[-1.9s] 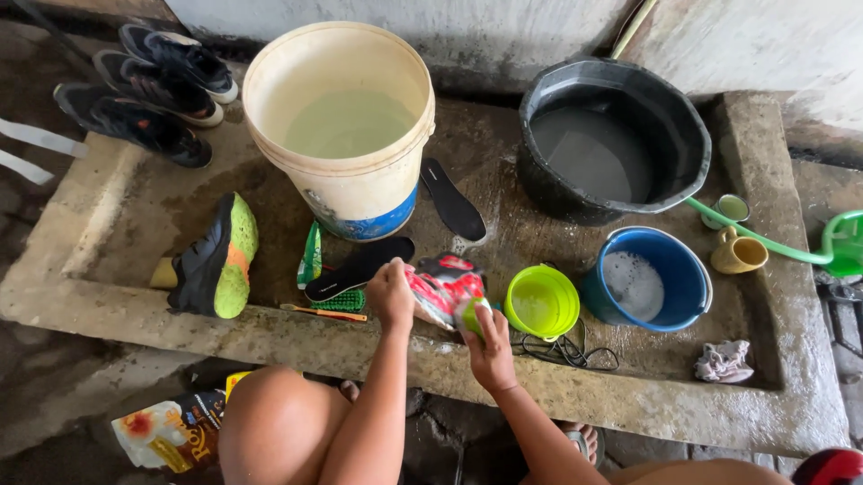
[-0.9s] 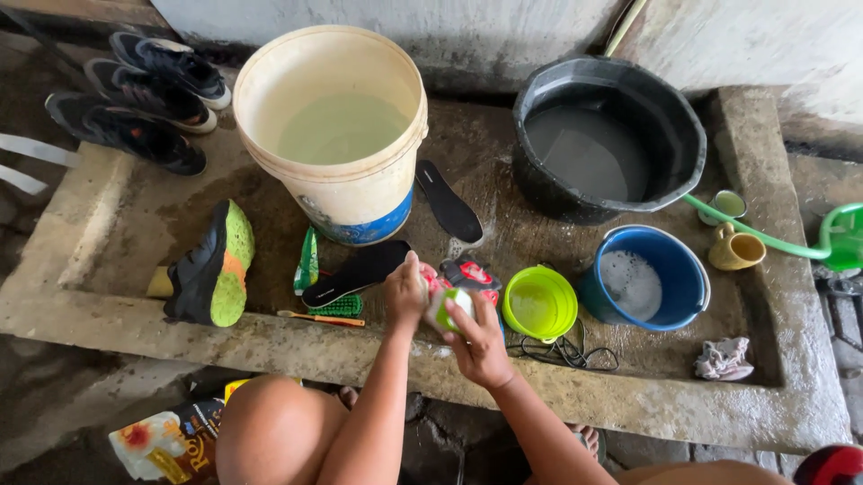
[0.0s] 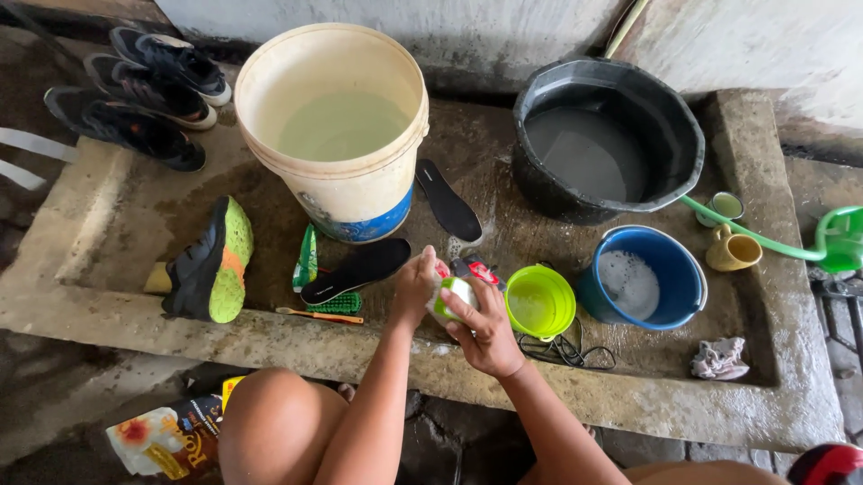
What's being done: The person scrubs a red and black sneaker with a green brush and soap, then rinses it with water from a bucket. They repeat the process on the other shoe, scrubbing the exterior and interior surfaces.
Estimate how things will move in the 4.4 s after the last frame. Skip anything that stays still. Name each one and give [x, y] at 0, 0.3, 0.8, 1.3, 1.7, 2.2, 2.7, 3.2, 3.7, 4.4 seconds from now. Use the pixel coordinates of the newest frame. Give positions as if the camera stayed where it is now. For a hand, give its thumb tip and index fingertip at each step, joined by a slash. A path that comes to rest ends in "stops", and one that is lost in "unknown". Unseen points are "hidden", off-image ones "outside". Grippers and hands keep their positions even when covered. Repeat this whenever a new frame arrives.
red and black sneaker: [458, 286] [456, 284] [444, 290] [432, 280] [436, 280] [443, 276] [446, 282] [455, 279] [455, 283] [452, 294]
lime green scrub brush with white bristles: [452, 300] [446, 308] [467, 331] [464, 319] [439, 305] [435, 291] [438, 292] [445, 291] [441, 297] [449, 292]
left hand: [431, 247]/[449, 271] [421, 242]/[441, 269] [397, 243]/[412, 270] [398, 256]/[383, 258] [398, 261]/[384, 259] [414, 263]/[403, 257] [426, 265]/[414, 256] [438, 266]/[425, 258] [434, 263]/[424, 260] [444, 275]/[437, 267]
right hand: [448, 324]/[441, 292] [445, 332]/[436, 306] [462, 343]/[466, 318] [456, 332]/[464, 309] [430, 321]/[438, 290] [428, 307]/[435, 276] [442, 291]/[448, 261] [441, 286]/[450, 265] [440, 292]/[451, 270] [451, 286]/[459, 261]

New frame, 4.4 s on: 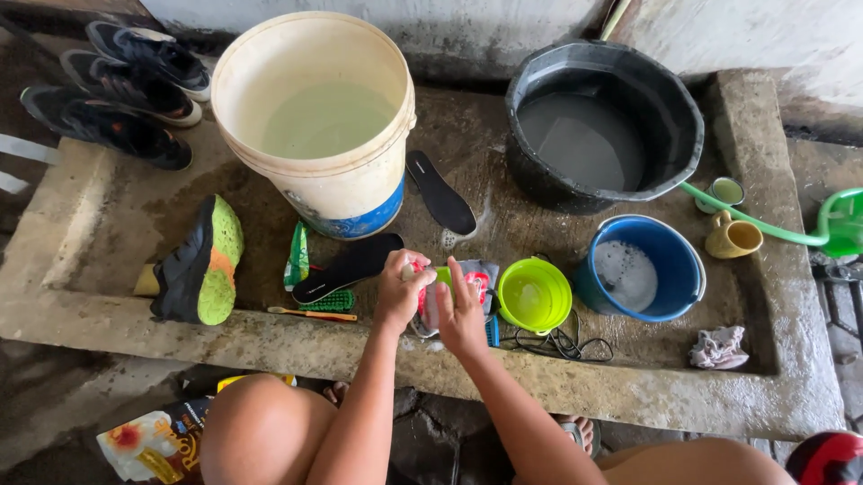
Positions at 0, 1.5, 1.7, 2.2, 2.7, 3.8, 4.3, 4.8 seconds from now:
red and black sneaker: [442, 292] [438, 306] [440, 308] stops
lime green scrub brush with white bristles: [440, 291] [455, 283] [457, 283] [460, 279] [461, 290] stops
left hand: [433, 273]/[427, 265] [442, 258]/[440, 258] [443, 261]/[440, 259] [447, 267]/[442, 263] [438, 264]/[433, 255] stops
right hand: [441, 285]/[449, 259] [457, 269]/[464, 250] [456, 276]/[467, 251] [454, 272]/[464, 248] [451, 289]/[467, 263] [460, 280]/[468, 260] stops

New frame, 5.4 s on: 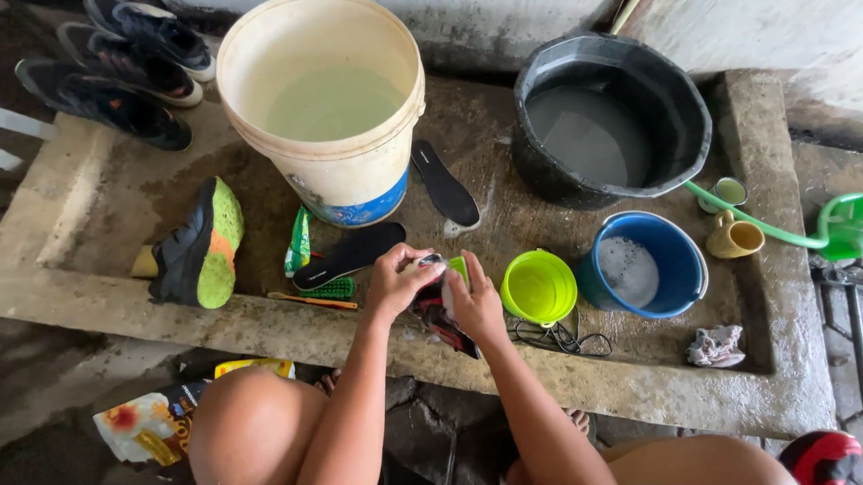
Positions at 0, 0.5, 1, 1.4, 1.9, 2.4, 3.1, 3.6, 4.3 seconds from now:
red and black sneaker: [434, 302] [419, 306] [421, 301] [418, 301] [414, 310] [434, 305] [411, 265] [416, 265] [409, 272]
lime green scrub brush with white bristles: [456, 279] [439, 291] [452, 298] [437, 304] [467, 314] [472, 334] [463, 313] [618, 277] [570, 242]
left hand: [443, 268]/[429, 256] [421, 274]/[410, 249] [412, 273]/[399, 251] [399, 272]/[382, 258] [380, 280]/[360, 282] [407, 266]/[389, 258] [454, 298]/[420, 270] [417, 269]/[414, 265] [414, 293]/[392, 279]
right hand: [451, 270]/[462, 251] [446, 302]/[453, 283] [447, 307]/[445, 285] [427, 311]/[439, 283] [456, 322]/[468, 297] [466, 330]/[466, 320] [447, 311]/[462, 297] [612, 279]/[638, 281] [572, 243]/[586, 228]

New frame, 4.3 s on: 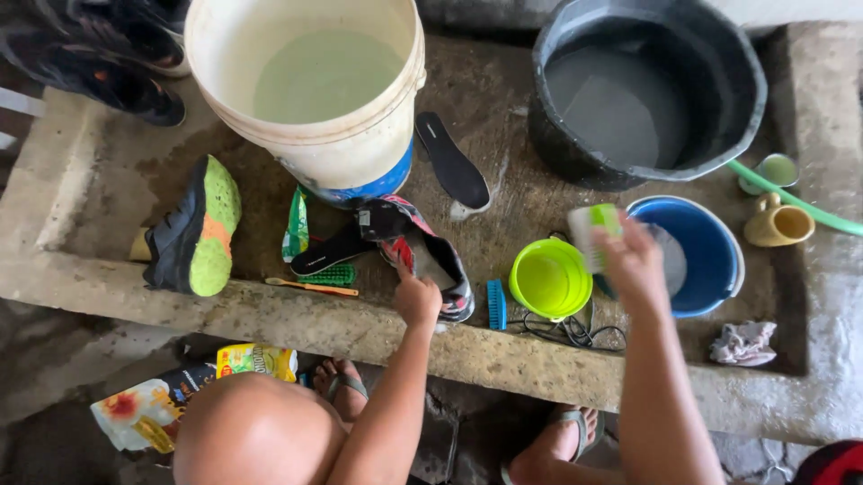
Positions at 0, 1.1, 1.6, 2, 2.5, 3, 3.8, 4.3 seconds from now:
red and black sneaker: [418, 256] [432, 292] [432, 297] [430, 297] [424, 293] [430, 294] [441, 277] [475, 266]
lime green scrub brush with white bristles: [596, 232] [449, 302] [475, 305] [475, 311] [456, 319] [447, 338] hidden hidden
left hand: [423, 279]/[400, 263] [428, 307]/[419, 321] [430, 308]/[419, 320] [432, 310]/[418, 325] [421, 303]/[409, 314] [421, 300]/[419, 313] [410, 305]/[389, 315] [427, 290]/[398, 286]
right hand: [598, 234]/[615, 216] [445, 324]/[438, 298] [473, 326]/[461, 301] [473, 332]/[464, 305] [453, 343]/[444, 315] [448, 313]/[446, 319] [441, 323]/[450, 329] [495, 275]/[477, 285]

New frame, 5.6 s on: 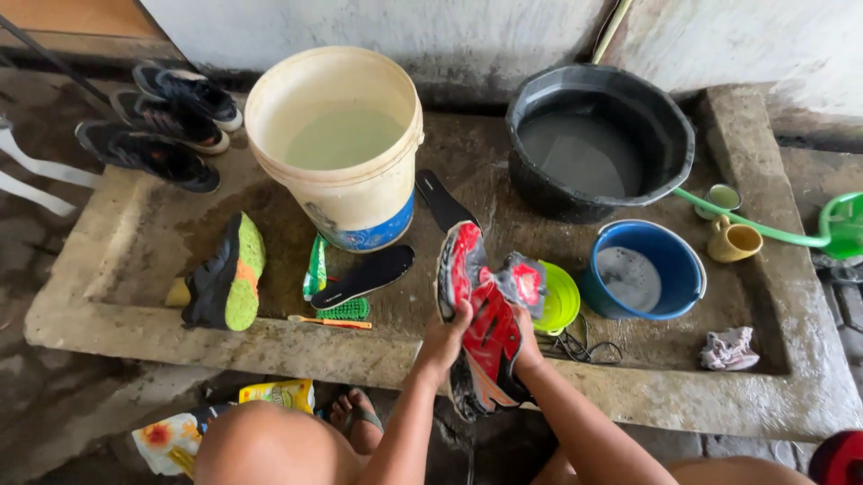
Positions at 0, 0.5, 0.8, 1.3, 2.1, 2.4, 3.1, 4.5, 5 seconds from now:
red and black sneaker: [483, 323] [482, 330] [446, 312] [479, 330] [475, 323] [485, 328] [483, 312] [505, 309] [509, 324]
lime green scrub brush with white bristles: hidden hidden hidden hidden hidden [516, 313] [520, 291] hidden hidden
left hand: [471, 295]/[469, 292] [458, 283]/[465, 305] [408, 268]/[439, 286] [459, 289]/[482, 296] [463, 290]/[493, 290] [468, 292]/[497, 291] [448, 286]/[478, 284] [512, 278]/[504, 283] [492, 280]/[493, 297]
right hand: [476, 321]/[474, 320] [464, 343]/[462, 331] [463, 358]/[461, 348] [503, 389]/[505, 379] [502, 380]/[478, 371] [510, 341]/[498, 321] [517, 328]/[505, 292] [502, 310]/[493, 292] [503, 339]/[496, 331]

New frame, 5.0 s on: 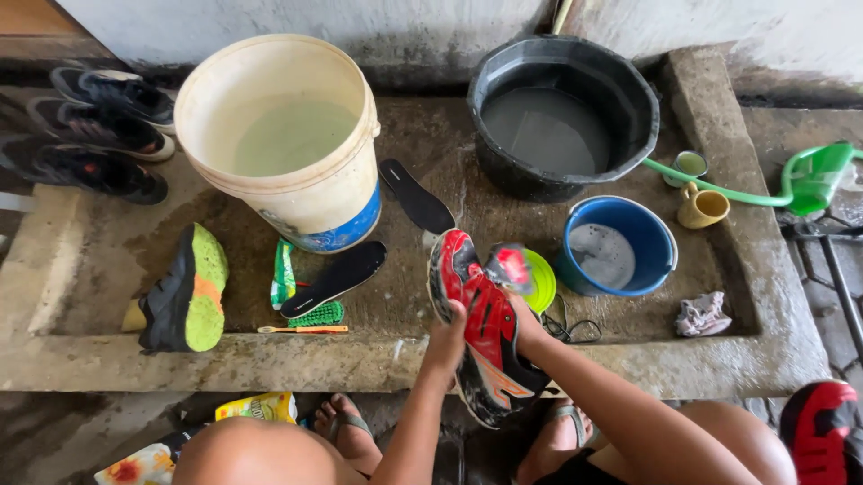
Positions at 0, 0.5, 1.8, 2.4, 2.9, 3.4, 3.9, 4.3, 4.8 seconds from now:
red and black sneaker: [483, 323] [461, 318] [484, 350] [471, 327] [457, 325] [473, 334] [476, 346] [479, 348] [486, 354]
lime green scrub brush with white bristles: hidden [514, 263] [467, 317] [520, 261] [509, 275] [486, 293] [478, 303] [480, 303] [523, 266]
left hand: [460, 283]/[465, 295] [468, 313]/[453, 295] [489, 349]/[472, 293] [486, 356]/[453, 288] [482, 352]/[453, 292] [493, 344]/[454, 294] [485, 351]/[482, 324] [495, 355]/[484, 331] [498, 357]/[489, 334]
right hand: [479, 337]/[472, 329] [509, 295]/[507, 252] [465, 346]/[449, 307] [514, 282]/[509, 245] [507, 312]/[492, 267] [481, 325]/[473, 280] [487, 333]/[464, 312] [495, 332]/[479, 321] [525, 293]/[516, 253]

